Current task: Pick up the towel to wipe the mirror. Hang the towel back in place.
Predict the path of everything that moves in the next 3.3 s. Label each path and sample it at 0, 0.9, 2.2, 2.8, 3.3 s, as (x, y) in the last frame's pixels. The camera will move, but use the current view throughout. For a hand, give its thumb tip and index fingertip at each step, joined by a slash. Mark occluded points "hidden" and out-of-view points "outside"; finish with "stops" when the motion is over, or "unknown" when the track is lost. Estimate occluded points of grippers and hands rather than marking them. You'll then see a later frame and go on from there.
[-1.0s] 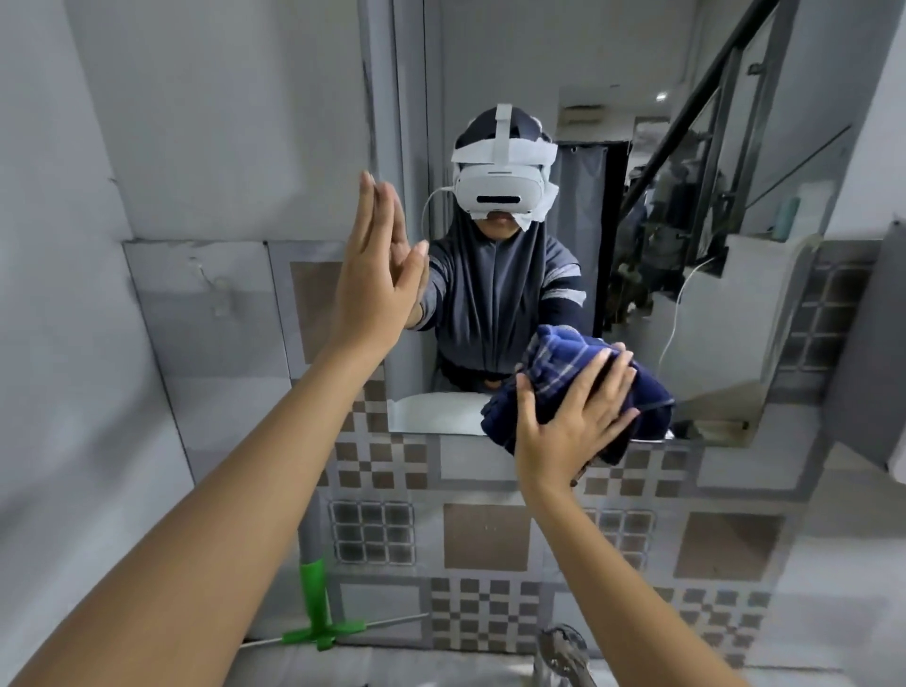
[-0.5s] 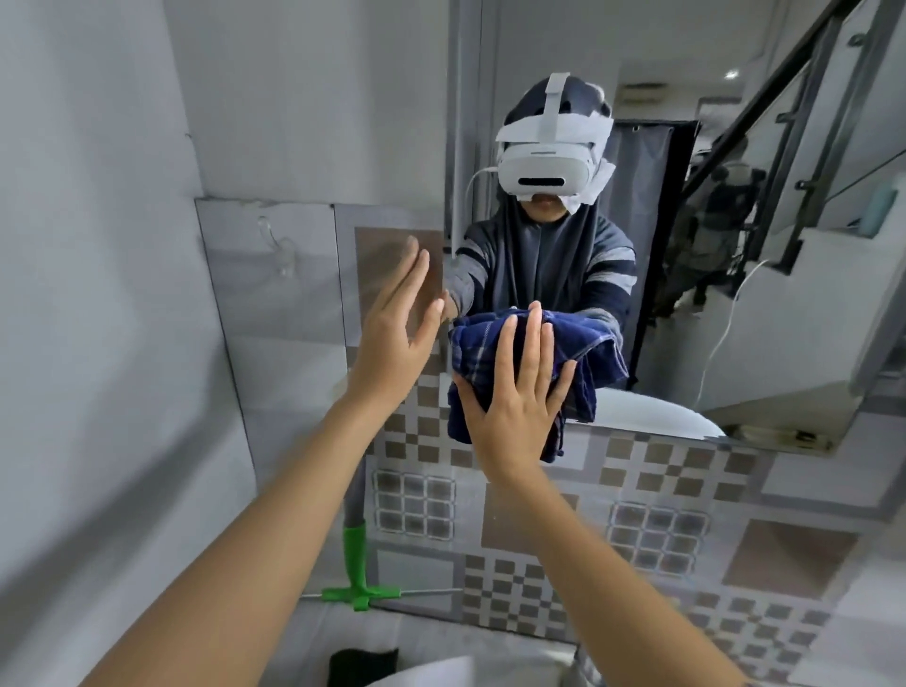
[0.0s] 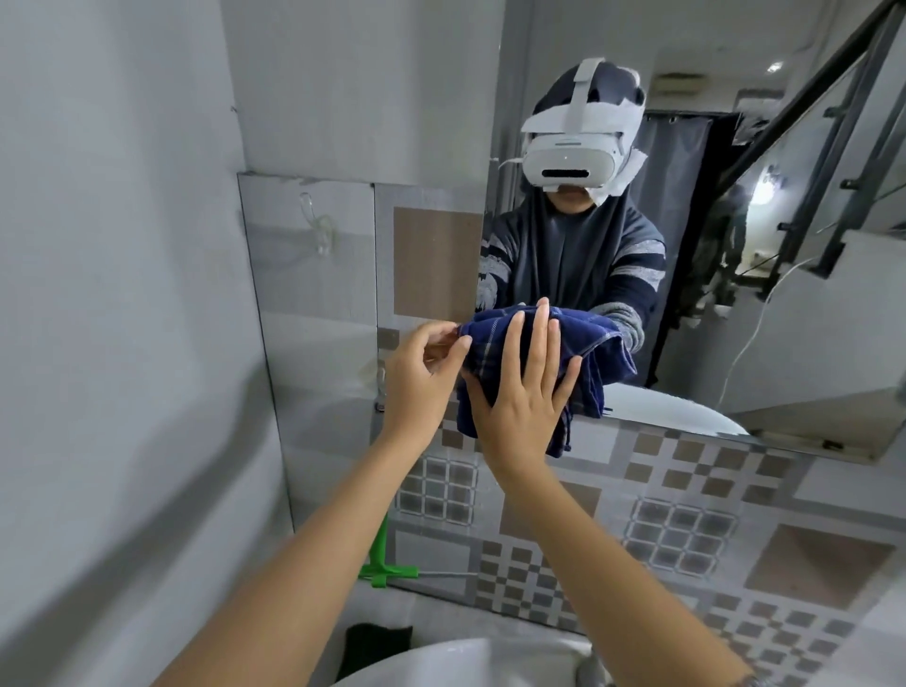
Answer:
navy blue plaid towel: (531, 368) (456, 435) (321, 244) (313, 274) (302, 271)
left hand: (466, 336)/(459, 323) (462, 319)/(477, 317) (254, 170)/(272, 158) (280, 222)/(289, 215) (286, 245)/(295, 220)
right hand: (472, 359)/(524, 315) (499, 353)/(502, 301) (339, 157)/(333, 150) (336, 205)/(324, 196) (308, 221)/(321, 206)

